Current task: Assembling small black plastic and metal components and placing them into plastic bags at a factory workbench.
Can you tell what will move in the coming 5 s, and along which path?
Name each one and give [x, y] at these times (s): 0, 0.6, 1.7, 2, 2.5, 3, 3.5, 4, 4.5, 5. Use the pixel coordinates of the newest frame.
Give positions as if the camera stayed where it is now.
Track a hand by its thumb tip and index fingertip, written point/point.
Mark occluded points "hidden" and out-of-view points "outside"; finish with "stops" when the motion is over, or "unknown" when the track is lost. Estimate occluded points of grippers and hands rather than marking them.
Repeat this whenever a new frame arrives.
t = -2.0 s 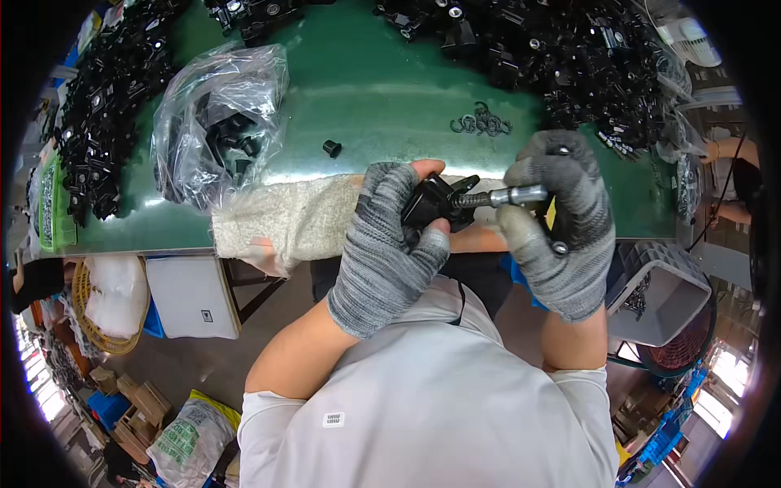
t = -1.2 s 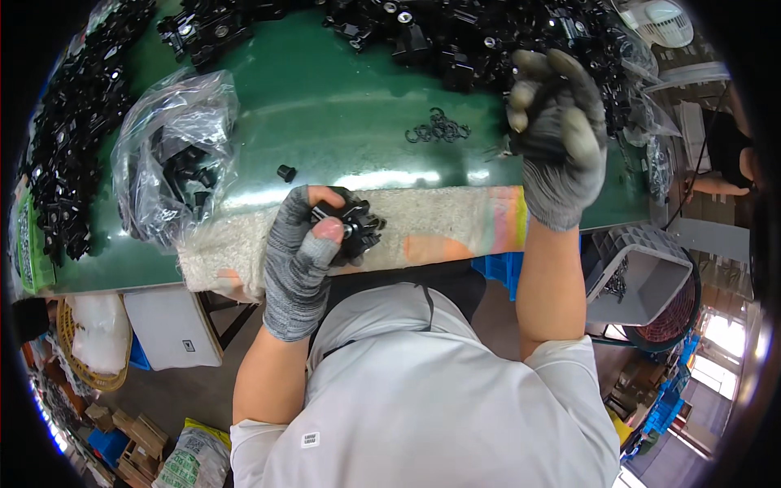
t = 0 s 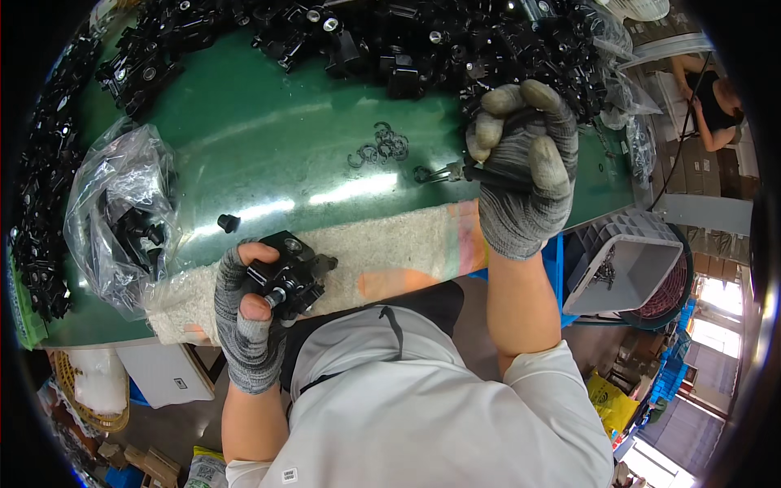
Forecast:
black latch housing: [292, 274] [291, 277] [291, 275] [292, 276] [293, 275] [292, 274] [292, 274] [292, 279] [341, 257] [346, 260]
silver metal shaft: [276, 296] [276, 295] [272, 294] [273, 294] [270, 295] [269, 294] [268, 293] [276, 285] [369, 248] [379, 255]
black-handled circlip pliers: [478, 172] [485, 163] [499, 161] [497, 152] [510, 153] [508, 154] [520, 173] [518, 160] [467, 267] [404, 311]
black circlip: [421, 174] hidden [450, 172] [447, 167] [459, 169] [460, 168] [476, 176] [442, 216] [370, 299] [337, 327]
black circlip: [422, 177] [400, 192] stops
left hand: [256, 311]/[271, 248] [255, 305]/[274, 246] [255, 307]/[271, 243] [256, 306]/[272, 242] [241, 302]/[268, 249] [244, 306]/[266, 243] [238, 300]/[267, 247] [245, 298]/[277, 241] [345, 279]/[331, 217] [354, 281]/[343, 219]
right hand: [546, 145]/[536, 84] [552, 108]/[534, 78] [569, 155]/[563, 89] [562, 139]/[554, 78] [574, 128]/[563, 74] [565, 142]/[562, 85] [568, 186]/[579, 110] [558, 141]/[546, 84] [674, 226]/outside [570, 242]/[419, 9]

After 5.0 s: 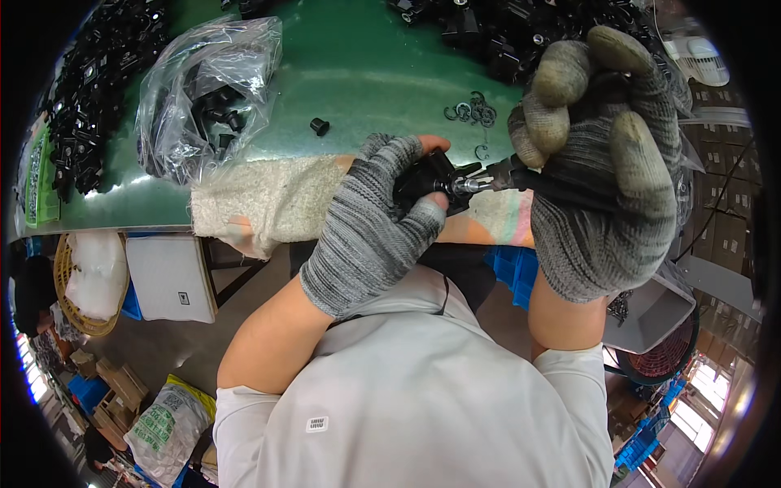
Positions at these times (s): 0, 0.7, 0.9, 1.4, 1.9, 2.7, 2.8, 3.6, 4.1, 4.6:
black latch housing: [433, 182] [410, 191] [371, 193] [324, 191] [340, 168] [340, 180] [339, 179] [345, 179] [344, 182] [339, 190]
silver metal shaft: [465, 185] [440, 191] [391, 195] [336, 186] hidden hidden hidden hidden hidden hidden
black-handled circlip pliers: [535, 177] [457, 227] [395, 169] [351, 131] [396, 199] [360, 159] [338, 169] [321, 169] [366, 143] [323, 196]
small black plastic bushing: [320, 126] [320, 126] [320, 126] [328, 147] [341, 179] [360, 177] [360, 177] [353, 180] hidden hidden
left hand: [435, 203]/[442, 146] [423, 212]/[418, 152] [385, 217]/[368, 162] [337, 208]/[313, 162] [336, 183]/[332, 144] [346, 168]/[341, 150] [350, 178]/[343, 148] [347, 185]/[349, 143] [360, 183]/[347, 151] [354, 198]/[344, 159]
right hand: [647, 133]/[589, 9] [565, 288]/[538, 28] [476, 137]/[454, 40] [343, 121]/[348, 110] [367, 192]/[357, 179] [455, 4]/outside [438, 16]/outside [618, 170]/outside outside [401, 95]/outside

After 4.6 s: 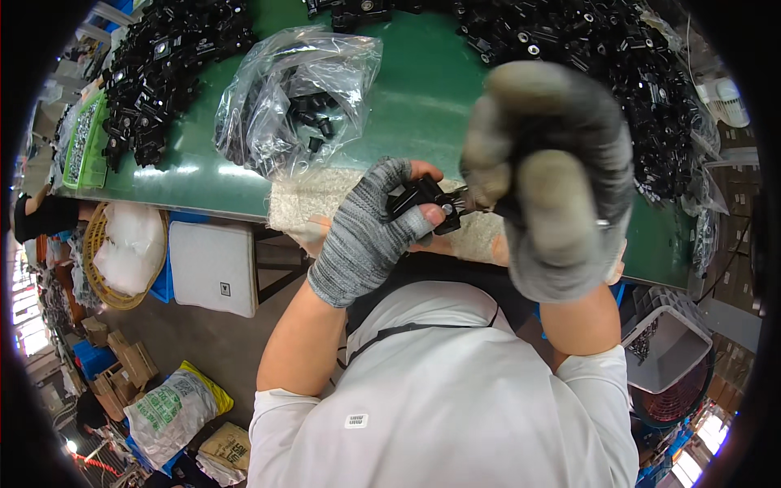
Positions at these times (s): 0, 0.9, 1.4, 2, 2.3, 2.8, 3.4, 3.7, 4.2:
black latch housing: [427, 205] [340, 157] hidden hidden hidden hidden hidden hidden hidden
black-handled circlip pliers: [500, 201] [593, 180] [551, 160] [564, 174] [610, 235] [614, 240] [620, 247] [604, 233] [618, 209]
black latch housing: [361, 11] [361, 11] [361, 11] [382, 0] [361, 5] [405, 159] [488, 201] [491, 199] [462, 209]
silver metal shaft: hidden hidden hidden hidden hidden [632, 189] [637, 212] [563, 209] [471, 211]
left hand: [443, 214]/[432, 179] [355, 170]/[337, 127] [149, 32]/[140, 36] [376, 15]/outside [344, 18]/outside [378, 130]/[398, 120] [491, 202]/[475, 158] [513, 232]/[481, 159] [478, 232]/[448, 169]
right hand: [570, 157]/[513, 42] [693, 203]/[662, 60] [582, 135]/[571, 65] [553, 179]/[571, 109] [593, 226]/[605, 189] [635, 199]/[642, 187] [638, 224]/[645, 185] [560, 226]/[573, 191] [634, 221]/[636, 149]

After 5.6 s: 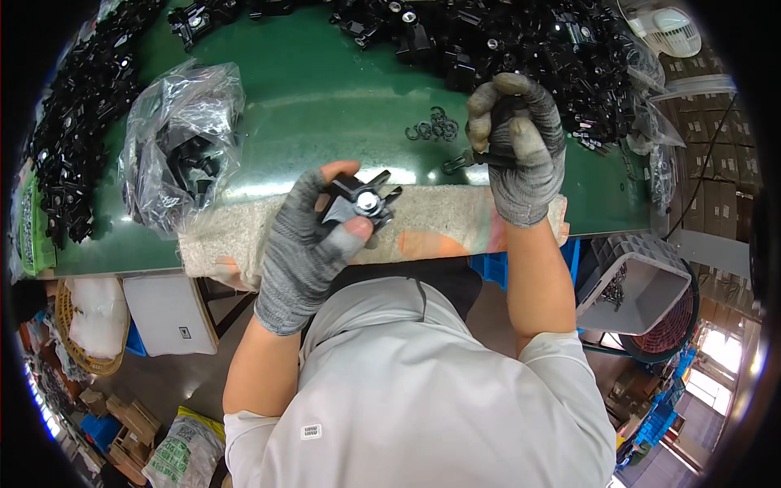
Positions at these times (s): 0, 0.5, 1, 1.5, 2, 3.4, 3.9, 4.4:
black-handled circlip pliers: [486, 157] [494, 174] [452, 191] [450, 192] [376, 237] [391, 237] [345, 206] [338, 210]
black circlip: [449, 167] [429, 200] [414, 206] hidden hidden hidden hidden hidden
black latch housing: [360, 204] [397, 200] [401, 201] [399, 197] [387, 209] [333, 208] [333, 219] [341, 211]
silver metal shaft: [367, 203] [422, 195] [429, 198] [430, 201] [411, 208] hidden hidden hidden
small black plastic bushing: hidden hidden hidden hidden hidden [342, 210] [352, 219] [357, 204]
left hand: [366, 216]/[354, 173] [394, 221]/[392, 162] [399, 223]/[400, 164] [408, 210]/[396, 168] [396, 233]/[379, 174] [329, 208]/[328, 184] [342, 203]/[339, 191] [353, 225]/[339, 174]
right hand: [524, 125]/[506, 78] [642, 124]/[563, 1] [582, 105]/outside [572, 121]/[497, 12] [542, 327]/[475, 16] [350, 226]/[351, 194] [481, 28]/outside [451, 144]/outside

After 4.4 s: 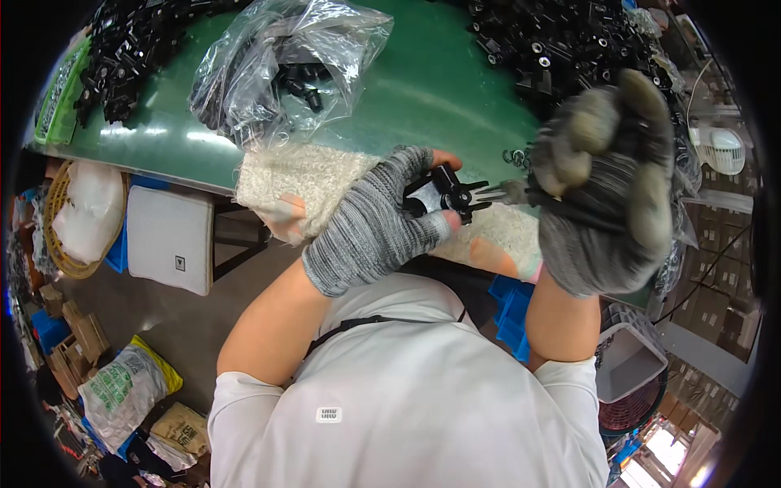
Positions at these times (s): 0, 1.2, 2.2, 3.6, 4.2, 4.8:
black-handled circlip pliers: [537, 194] [537, 193] [592, 233] [559, 187] [557, 169] [553, 146]
black latch housing: [442, 196] [445, 203] [369, 111] hidden hidden hidden
black latch housing: hidden hidden hidden outside [308, 2] [308, 2]
left hand: [455, 213]/[447, 164] [467, 212]/[451, 178] [377, 104]/[359, 66] outside outside unknown
right hand: [649, 191]/[604, 51] [661, 128]/[590, 44] [655, 240]/[641, 143] [565, 184]/[567, 134] [569, 158]/[570, 120] [553, 119]/[552, 89]

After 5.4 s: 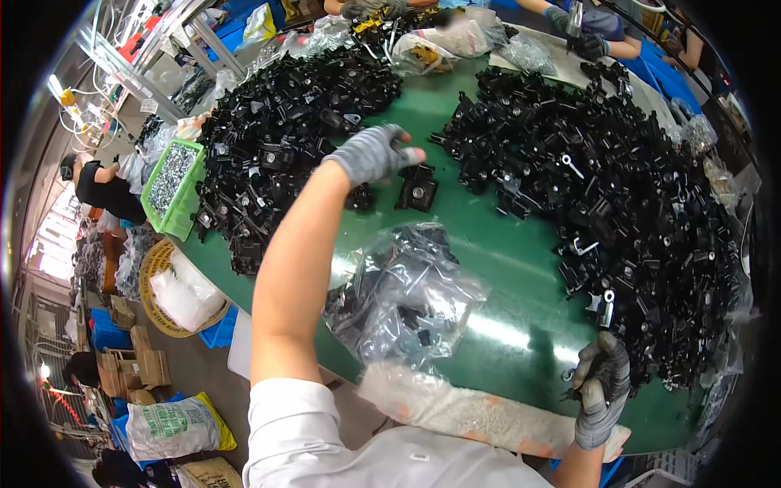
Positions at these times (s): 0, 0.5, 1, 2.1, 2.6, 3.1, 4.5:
black-handled circlip pliers: [583, 382] [589, 419] hidden hidden hidden hidden [599, 443]
black latch housing: [417, 188] [426, 172] [485, 396] [474, 406] [479, 398] [482, 399] [498, 414]
silver metal shaft: hidden hidden hidden hidden [634, 388] [654, 382] [507, 439]
left hand: [418, 156]/[404, 144] [435, 178]/[416, 155] [476, 459]/[484, 382] [481, 463]/[497, 392] [502, 446]/[502, 389] [505, 444]/[505, 391] [509, 451]/[510, 410]
right hand: [592, 390]/[606, 335] [587, 417]/[609, 364] [505, 440]/[512, 406] [647, 392]/[658, 376] [637, 399]/[646, 387] [652, 393]/[656, 382] [636, 466]/[654, 394]

